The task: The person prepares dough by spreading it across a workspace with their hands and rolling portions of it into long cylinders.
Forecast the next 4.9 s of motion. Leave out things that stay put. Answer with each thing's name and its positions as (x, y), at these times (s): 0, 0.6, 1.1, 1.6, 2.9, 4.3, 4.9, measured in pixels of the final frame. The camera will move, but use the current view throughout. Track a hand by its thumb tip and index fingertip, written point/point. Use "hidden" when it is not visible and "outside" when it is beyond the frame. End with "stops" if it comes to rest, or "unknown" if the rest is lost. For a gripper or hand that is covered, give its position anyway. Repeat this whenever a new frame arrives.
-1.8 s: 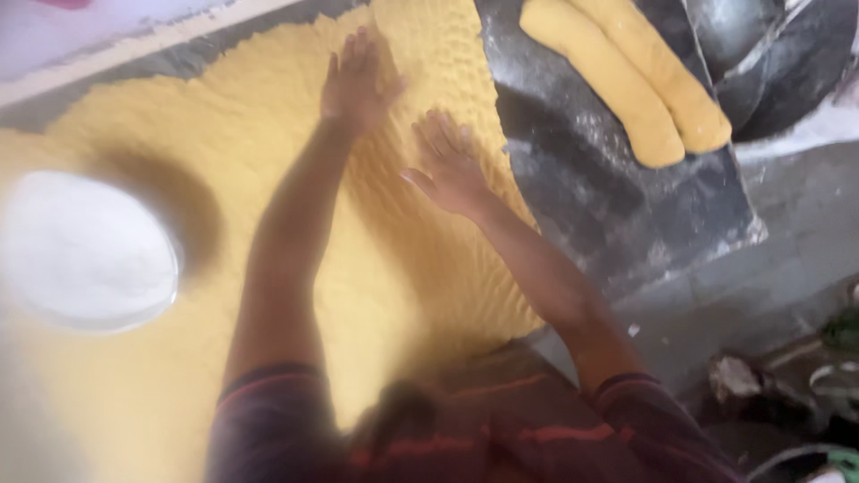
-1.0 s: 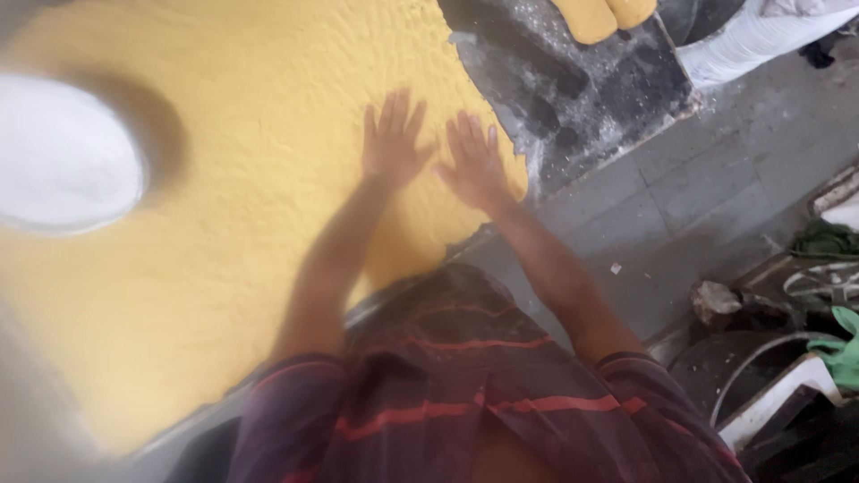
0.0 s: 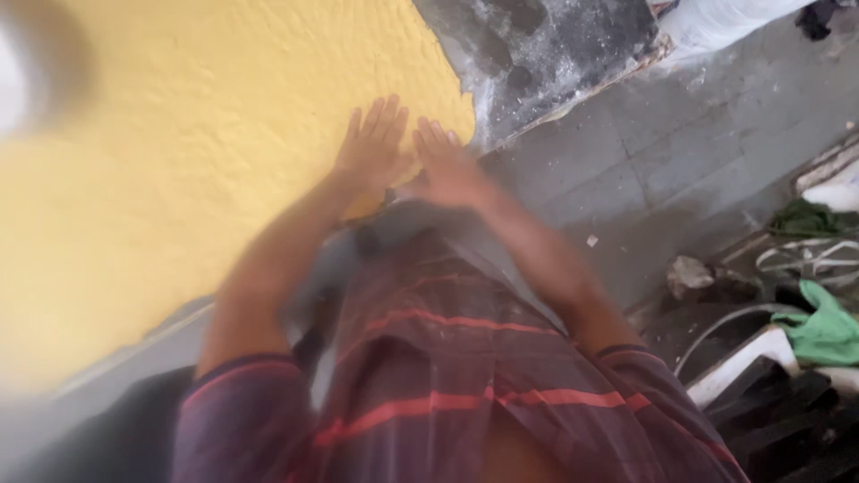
left hand: (412, 151)/(408, 108) (424, 193)/(417, 137) (424, 130)/(411, 101) (434, 131)/(427, 94) (414, 63)/(397, 37) outside outside
right hand: (401, 190)/(418, 131) (461, 132)/(482, 96) (418, 133)/(445, 95) (398, 128)/(410, 90) (382, 81)/(379, 52) outside outside

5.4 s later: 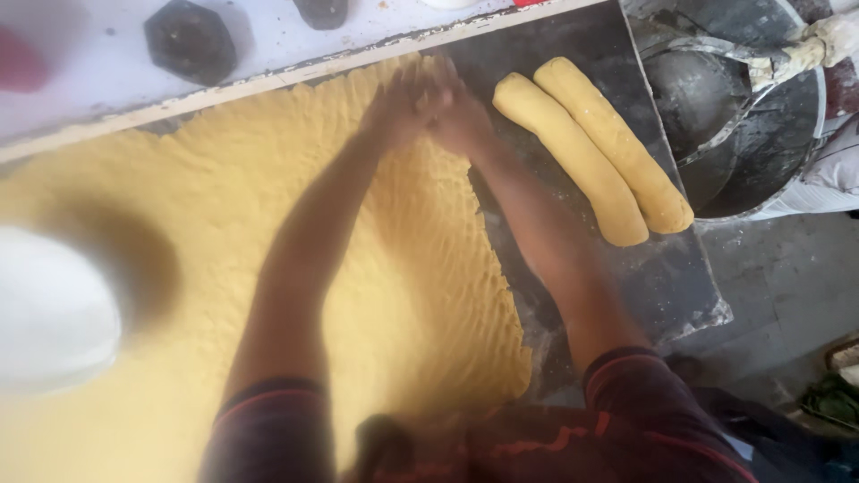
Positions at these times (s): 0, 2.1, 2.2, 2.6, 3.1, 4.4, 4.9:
left hand: (446, 103)/(428, 79) (438, 417)/(380, 398) (445, 419)/(385, 396) (432, 406)/(382, 389) (438, 392)/(394, 385) (448, 393)/(404, 390) (441, 446)/(396, 427)

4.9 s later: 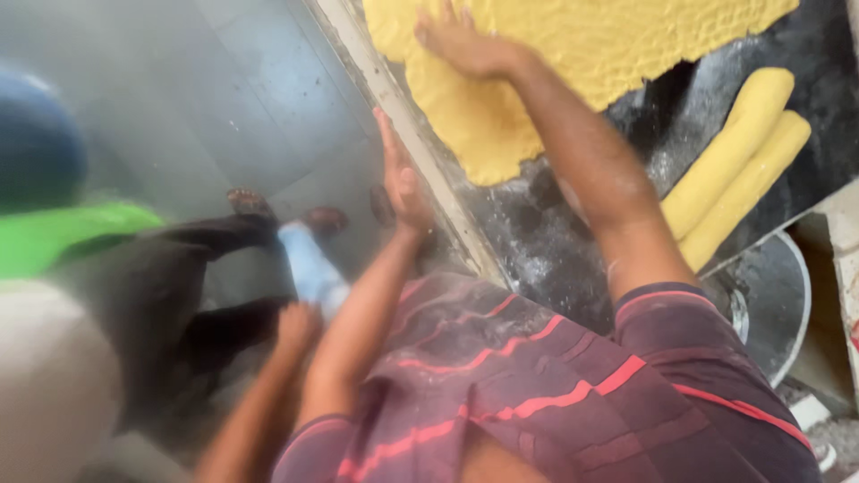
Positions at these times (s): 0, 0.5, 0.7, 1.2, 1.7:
left hand: (406, 173)/(381, 119) (402, 162)/(386, 104) (416, 171)/(400, 111) (389, 146)/(364, 94) (445, 88)/(418, 38)
right hand: (414, 34)/(424, 6) (417, 66)/(435, 17) (435, 70)/(456, 19) (417, 82)/(429, 38) (453, 38)/outside

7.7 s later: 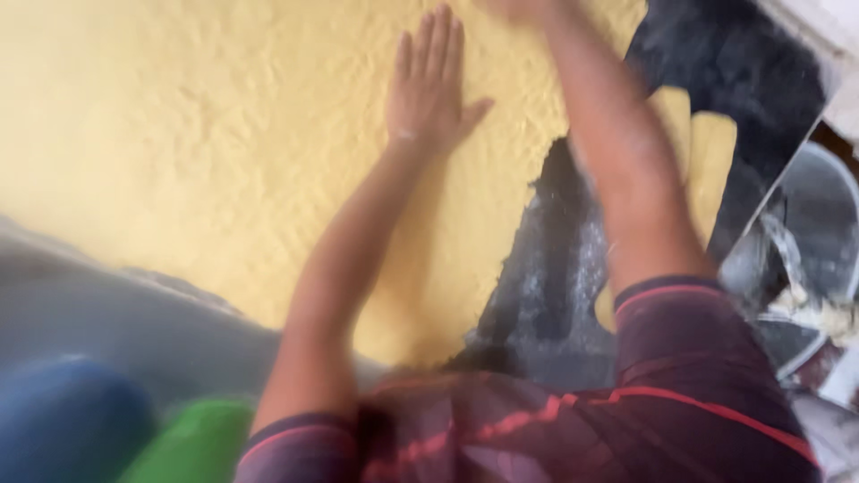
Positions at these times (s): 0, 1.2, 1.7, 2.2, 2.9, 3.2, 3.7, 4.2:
left hand: (484, 97)/(442, 16) (477, 62)/outside (472, 51)/outside (455, 60)/outside (458, 18)/outside (455, 73)/outside (433, 100)/(428, 36) (395, 156)/(380, 93)

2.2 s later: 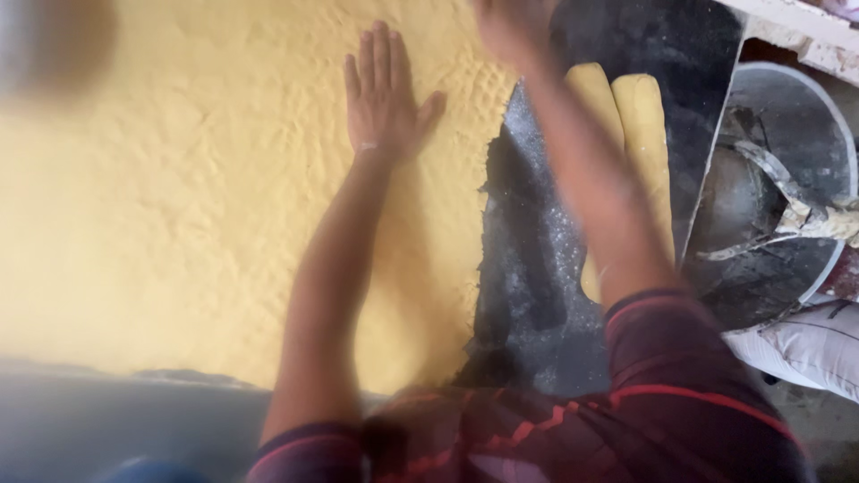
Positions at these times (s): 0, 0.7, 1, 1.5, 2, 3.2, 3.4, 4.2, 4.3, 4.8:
left hand: (436, 97)/(388, 36) (428, 60)/(401, 9) (441, 108)/(418, 38) (427, 140)/(405, 83) (408, 203)/(377, 150) (359, 265)/(327, 224) (364, 271)/(323, 225) (379, 197)/(338, 144) (378, 194)/(336, 141) (377, 197)/(330, 147)
right hand: outside (499, 177)/(483, 126) (453, 277)/(447, 245) (459, 299)/(448, 270) (468, 301)/(459, 274) (378, 259)/(401, 208) (386, 251)/(397, 205) (340, 51)/(361, 15) (337, 72)/(350, 22) (299, 49)/(313, 14)

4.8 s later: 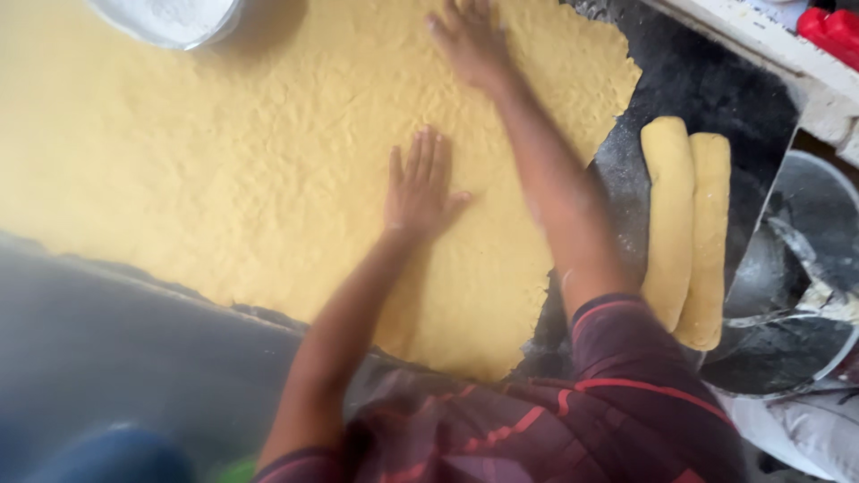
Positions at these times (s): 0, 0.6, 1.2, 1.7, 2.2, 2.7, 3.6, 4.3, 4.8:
yellow dough log: (672, 221) (672, 221) (672, 221) (753, 332) (697, 324) (686, 274) (464, 254) stops
yellow dough log: (707, 241) (707, 241) (707, 241) (707, 241) (707, 241) (707, 241) (737, 303) (729, 286) (747, 403)
left hand: (471, 194)/(439, 134) (449, 274)/(422, 214) (475, 296)/(451, 239) (611, 332)/(605, 279) (600, 304)/(577, 271) (654, 344)/(626, 284) (585, 321)/(573, 283) (689, 202)/(654, 146) (743, 343)/(696, 265)
right hand: (429, 29)/outside (433, 143)/(448, 95) (483, 309)/(507, 276) (685, 300)/(729, 280) (624, 304)/(643, 264) (625, 197)/(691, 148) (684, 283)/(736, 255) (656, 324)/(701, 291) (636, 416)/(676, 389)

